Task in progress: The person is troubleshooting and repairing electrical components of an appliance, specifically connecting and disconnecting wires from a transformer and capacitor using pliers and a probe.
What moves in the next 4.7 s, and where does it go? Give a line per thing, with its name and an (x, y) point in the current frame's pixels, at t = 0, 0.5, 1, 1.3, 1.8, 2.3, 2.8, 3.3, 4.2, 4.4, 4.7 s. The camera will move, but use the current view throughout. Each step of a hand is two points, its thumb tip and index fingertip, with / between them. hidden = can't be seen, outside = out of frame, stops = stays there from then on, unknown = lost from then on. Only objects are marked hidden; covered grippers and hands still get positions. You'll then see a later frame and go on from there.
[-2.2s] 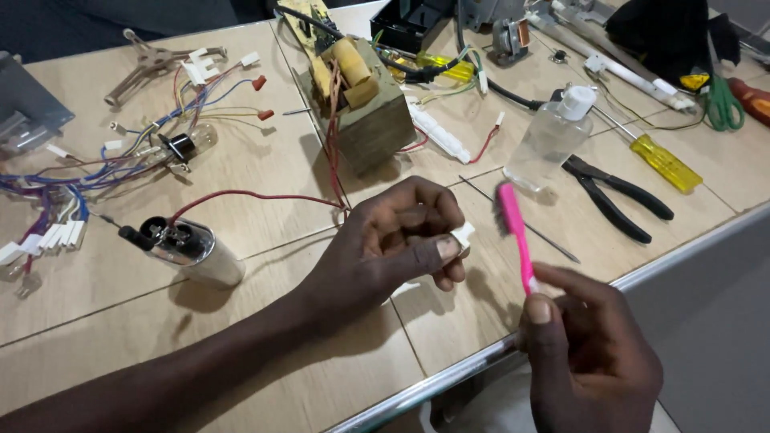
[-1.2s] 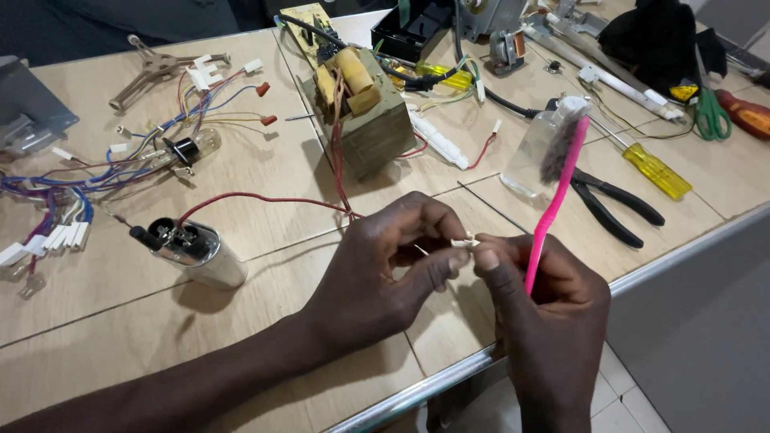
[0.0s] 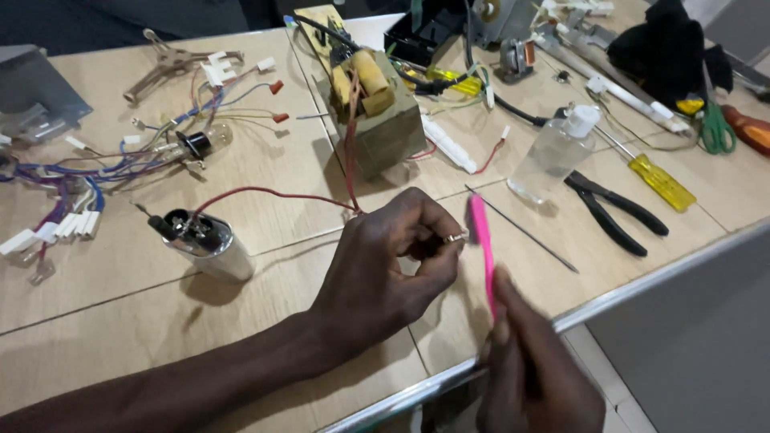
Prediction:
pink toothbrush: (488, 265) (487, 249) (520, 248) (489, 261) (508, 247) (624, 288) (543, 262) (521, 251) (513, 255) (514, 249) (520, 250)
small white wire connector: (458, 237) (474, 254) (470, 249) (464, 251) (459, 247) (457, 212) (476, 232) (478, 232) (468, 213) stops
left hand: (463, 243)/(451, 244) (461, 260)/(462, 253) (464, 259)/(457, 249) (460, 265)/(459, 257) (455, 259)/(448, 251) (455, 239)/(460, 201) (462, 247)/(477, 225) (461, 246)/(472, 224) (451, 236)/(465, 212) (447, 231)/(466, 217) (450, 237)/(465, 220)
right hand: (499, 314)/(493, 267) (503, 304)/(495, 255) (536, 306)/(530, 260) (505, 320)/(495, 275) (533, 299)/(526, 257) (633, 299)/(627, 294) (572, 268)/(568, 252) (558, 257)/(553, 248) (551, 258)/(543, 247) (540, 255)/(537, 242) (544, 256)/(538, 244)

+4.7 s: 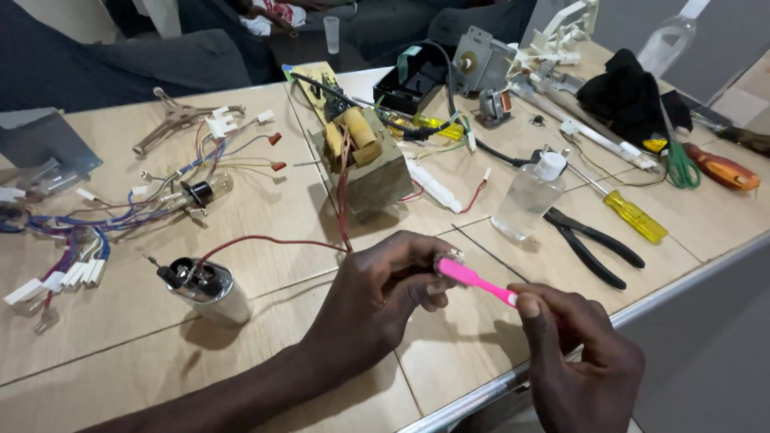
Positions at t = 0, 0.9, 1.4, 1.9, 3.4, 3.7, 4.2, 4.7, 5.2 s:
pink toothbrush: (500, 293) (567, 282) (538, 261) (467, 260) stops
thin metal probe rod: (503, 263) (503, 263) (503, 263) (503, 263) (567, 219) (548, 201) (531, 218) (549, 246) (537, 276)
small white wire connector: (450, 259) (437, 260) (444, 258) (445, 260) (432, 258) (434, 252) (434, 252) (436, 269) (439, 271)
left hand: (439, 282)/(452, 265) (431, 276)/(442, 260) (437, 277)/(443, 256) (438, 277)/(444, 255) (440, 264)/(448, 252) (437, 262)/(444, 247) (433, 259)/(444, 252) (440, 274)/(441, 263) (438, 280)/(441, 265)
right hand: (527, 297)/(521, 285) (601, 293)/(595, 283) (557, 290)/(573, 265) (527, 267)/(528, 251) (508, 241)/(507, 238) (497, 218)/(496, 227) (475, 238)/(477, 245) (497, 250)/(502, 244) (486, 266)/(498, 262)

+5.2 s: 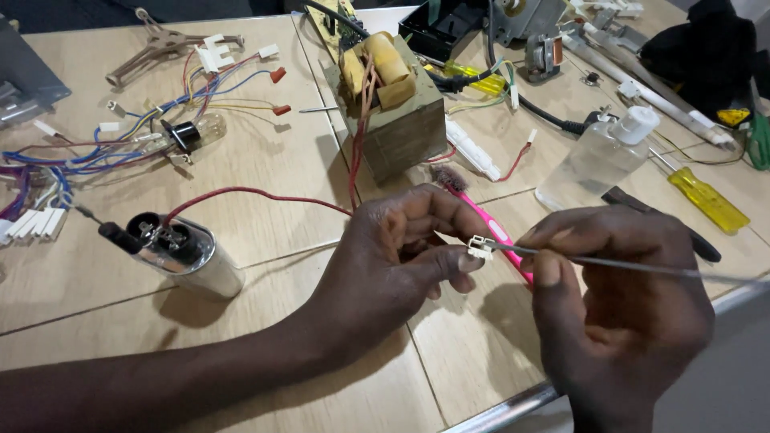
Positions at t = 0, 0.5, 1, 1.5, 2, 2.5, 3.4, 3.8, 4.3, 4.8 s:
thin metal probe rod: (628, 265) (622, 308) (598, 313) (592, 310) (587, 315) (520, 279) (544, 295) (538, 298) stops
left hand: (478, 259)/(484, 240) (480, 256)/(482, 241) (468, 258)/(476, 244) (452, 259)/(473, 243) (457, 262)/(475, 245) (448, 262)/(474, 246) (454, 266)/(478, 248) (449, 269)/(477, 251) (457, 262)/(479, 252) (450, 267)/(484, 245)
right hand: (551, 246)/(569, 242) (523, 259)/(551, 267) (521, 274)/(536, 272) (531, 307)/(545, 268) (523, 289)/(535, 277) (527, 303)/(527, 275) (571, 317)/(534, 275) (550, 312)/(520, 288) (558, 334)/(527, 292) (543, 314)/(518, 290)

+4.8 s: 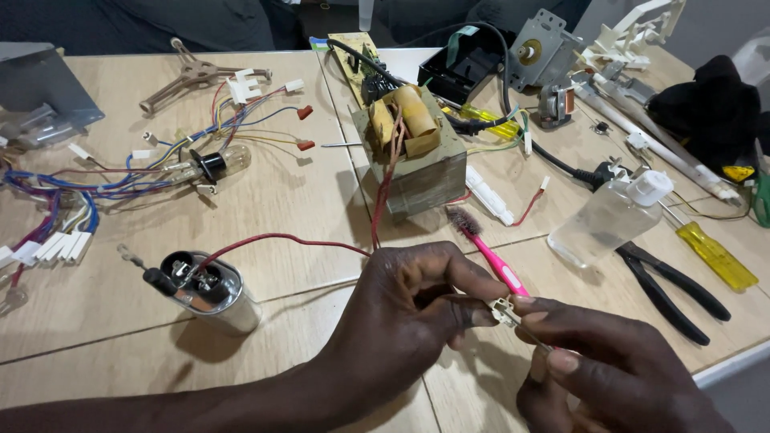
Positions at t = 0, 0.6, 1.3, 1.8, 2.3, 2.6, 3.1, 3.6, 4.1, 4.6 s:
thin metal probe rod: (544, 345) (537, 340) (635, 383) (638, 377) (645, 382) (651, 386) (651, 386) (655, 389) (661, 390) (678, 393)
left hand: (467, 313)/(502, 295) (463, 311)/(503, 298) (502, 320)/(520, 308) (501, 309)/(505, 295) (506, 309)/(517, 300) (509, 314)/(518, 306) (510, 317)/(513, 305) (513, 319)/(511, 308) (517, 327)/(518, 317) (516, 326)/(526, 322)
right hand: (553, 360)/(527, 333) (532, 365)/(526, 335) (598, 371)/(605, 341) (578, 342)/(598, 336) (535, 326)/(581, 330) (539, 324)/(585, 332) (534, 320)/(577, 333) (533, 326)/(583, 337) (551, 329)/(597, 337) (541, 328)/(586, 333)

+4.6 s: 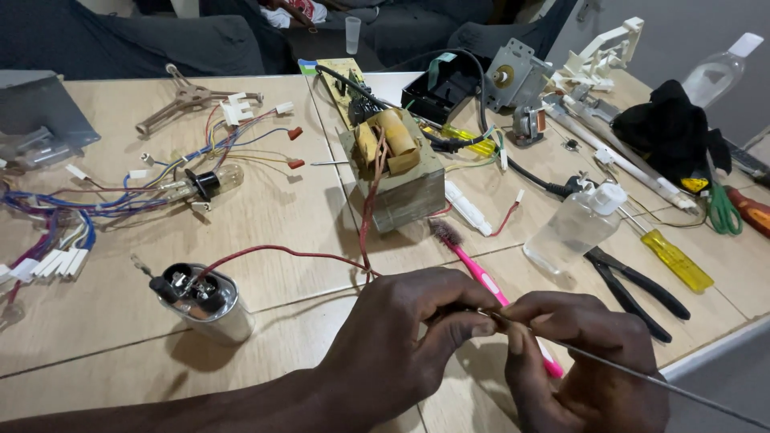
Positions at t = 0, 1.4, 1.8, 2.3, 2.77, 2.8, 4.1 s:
thin metal probe rod: (632, 372) (635, 377) (641, 389) (650, 376) (647, 384) (646, 380) (614, 402)
left hand: (490, 319)/(500, 316) (479, 319)/(499, 317) (476, 316)/(501, 318) (476, 309)/(501, 311) (473, 300)/(508, 301) (475, 300)/(510, 301) (484, 304)/(507, 315)
right hand: (514, 322)/(552, 324) (523, 331)/(557, 333) (519, 336)/(544, 337) (541, 345)/(567, 345) (554, 343)/(577, 336) (554, 338)/(575, 334) (521, 331)/(523, 337)

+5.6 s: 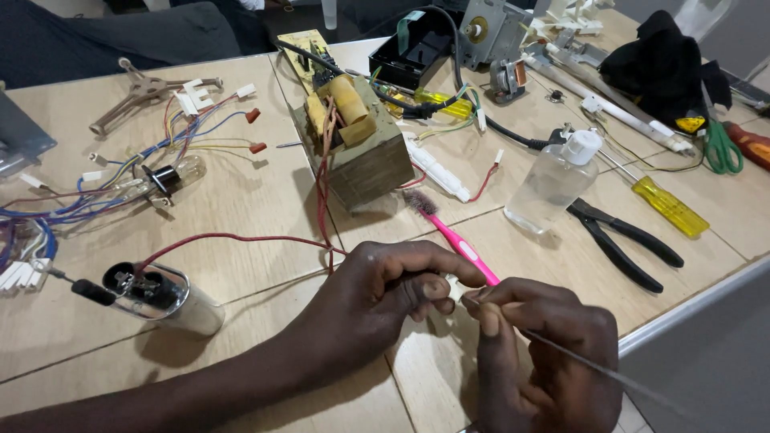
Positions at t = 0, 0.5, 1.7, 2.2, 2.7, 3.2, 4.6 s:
thin metal probe rod: (584, 361) (566, 365) (585, 295) (540, 275) stops
small white wire connector: (456, 287) (453, 289) (451, 281) (434, 268) (434, 266) (432, 271) (445, 278)
left hand: (450, 280)/(480, 282) (449, 280)/(479, 281) (445, 275)/(451, 289) (429, 271)/(439, 272) (422, 268)/(430, 276) (425, 268)/(439, 275) (443, 279)/(450, 285)
right hand: (496, 302)/(512, 317) (485, 303)/(503, 315) (486, 281)/(500, 285) (471, 272)/(487, 272) (465, 267)/(471, 273) (465, 269)/(477, 274) (480, 275)/(511, 273)

